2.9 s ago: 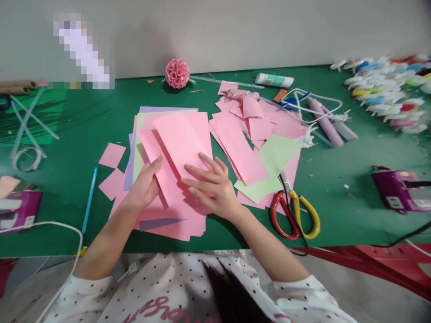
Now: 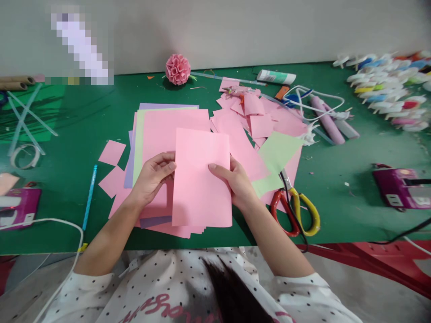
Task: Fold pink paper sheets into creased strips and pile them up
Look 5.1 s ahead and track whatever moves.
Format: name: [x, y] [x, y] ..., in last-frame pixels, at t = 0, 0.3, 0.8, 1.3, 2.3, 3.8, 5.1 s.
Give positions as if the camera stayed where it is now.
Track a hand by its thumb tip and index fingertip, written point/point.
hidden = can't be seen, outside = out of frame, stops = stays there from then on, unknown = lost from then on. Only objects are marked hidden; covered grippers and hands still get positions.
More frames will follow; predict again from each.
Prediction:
pink paper sheet: [202, 178] [201, 177] [205, 182] [204, 186] [197, 196] [194, 203] [193, 203]
left hand: [179, 164]/[177, 160] [179, 162]/[175, 165] [183, 170]/[175, 175] [180, 165]/[171, 173] [178, 160]/[165, 176] stops
right hand: [208, 165]/[210, 155] [208, 165]/[210, 156] [215, 160]/[214, 157] [211, 164]/[213, 161] [210, 163]/[207, 163] [219, 154]/[218, 163] [227, 153]/[222, 159]

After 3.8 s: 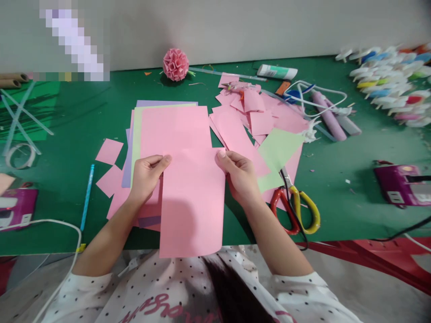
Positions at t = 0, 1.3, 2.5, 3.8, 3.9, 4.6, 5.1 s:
pink paper sheet: [193, 202] [192, 203] [195, 189] [193, 166] [192, 167] [193, 164] [192, 160]
left hand: [174, 157]/[156, 175] [173, 157]/[159, 175] [171, 157]/[166, 171] [169, 158]/[164, 160] [168, 157]/[163, 160] [173, 163]/[168, 166] [171, 159]/[167, 164]
right hand: [218, 152]/[217, 161] [225, 151]/[221, 157] [216, 155]/[222, 170] stops

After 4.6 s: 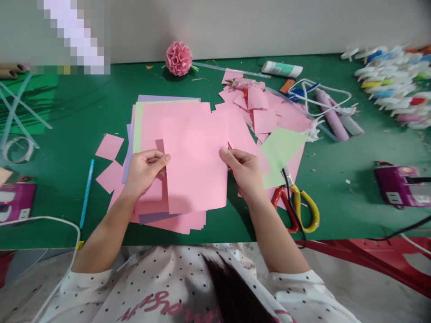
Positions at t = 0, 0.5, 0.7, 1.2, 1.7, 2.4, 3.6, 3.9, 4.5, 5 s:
pink paper sheet: [195, 161] [194, 157] [194, 157] [191, 150] [198, 147] [194, 144] [190, 139] [189, 136] [185, 129] [188, 137]
left hand: [175, 159]/[169, 163] [173, 155]/[168, 161] [172, 154]/[168, 161] [174, 156]/[168, 165] [179, 158]/[172, 168] [176, 156]/[169, 168] [174, 156]/[165, 170] [171, 152]/[156, 168] [161, 146]/[153, 162] [163, 149]/[155, 163]
right hand: [220, 149]/[222, 165] [218, 151]/[224, 166] [218, 151]/[224, 166] [218, 151]/[221, 166] [220, 151]/[225, 165] [216, 153]/[227, 169] [216, 155]/[217, 164] [214, 155]/[217, 165] [207, 165]/[210, 170] [209, 159]/[211, 165]

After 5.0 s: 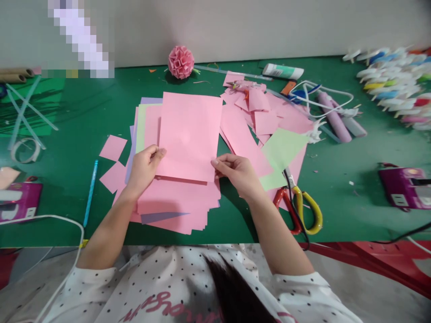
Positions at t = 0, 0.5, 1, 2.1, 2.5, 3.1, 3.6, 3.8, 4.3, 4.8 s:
pink paper sheet: [190, 138] [194, 144] [179, 162] [179, 162] [183, 163] [183, 156] stops
left hand: [165, 150]/[157, 164] [167, 159]/[171, 150] [201, 201]/[197, 183] [190, 200]/[197, 181] [192, 200]/[197, 177] [199, 200]/[196, 177] stops
right hand: [210, 160]/[212, 166] [203, 160]/[210, 169] [191, 168]/[198, 176] [181, 161]/[198, 140] [182, 140]/[203, 120] [193, 138]/[202, 127] [195, 149]/[206, 129] [195, 145]/[207, 129] [201, 133]/[207, 125] [198, 129]/[207, 125]

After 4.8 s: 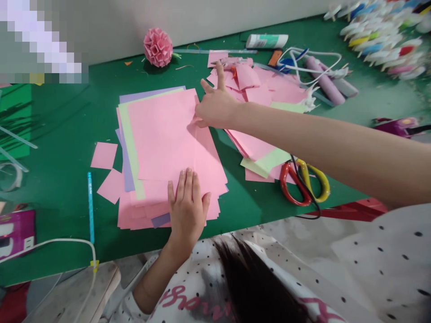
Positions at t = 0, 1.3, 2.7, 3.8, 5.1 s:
right hand: [190, 119]/[198, 114] [189, 142]/[200, 119] [190, 147]/[186, 121] [192, 154]/[192, 163] [193, 122]/[188, 128]

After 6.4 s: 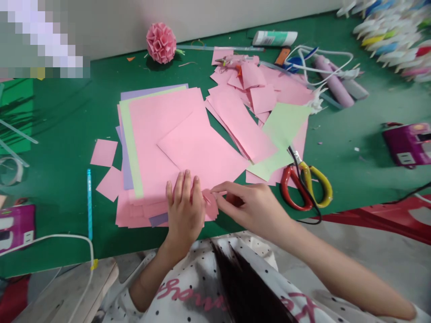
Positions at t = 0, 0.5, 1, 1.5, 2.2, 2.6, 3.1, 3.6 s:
pink paper sheet: [202, 159] [206, 163] [206, 163] [207, 163] [207, 164] [207, 164] [206, 170] [189, 200]
left hand: [199, 196]/[199, 178] [200, 196]/[202, 185] [201, 196]/[203, 184] [200, 197]/[203, 183] [200, 198]/[204, 181] [198, 198]/[203, 182] [188, 193]/[190, 178] [186, 158]/[189, 165]
right hand: [216, 195]/[209, 197] [188, 166]/[186, 170] [185, 162]/[186, 171] [178, 151]/[178, 158] [171, 134]/[170, 142] [170, 134]/[167, 132] [189, 136]/[183, 131] [203, 156]/[203, 157]

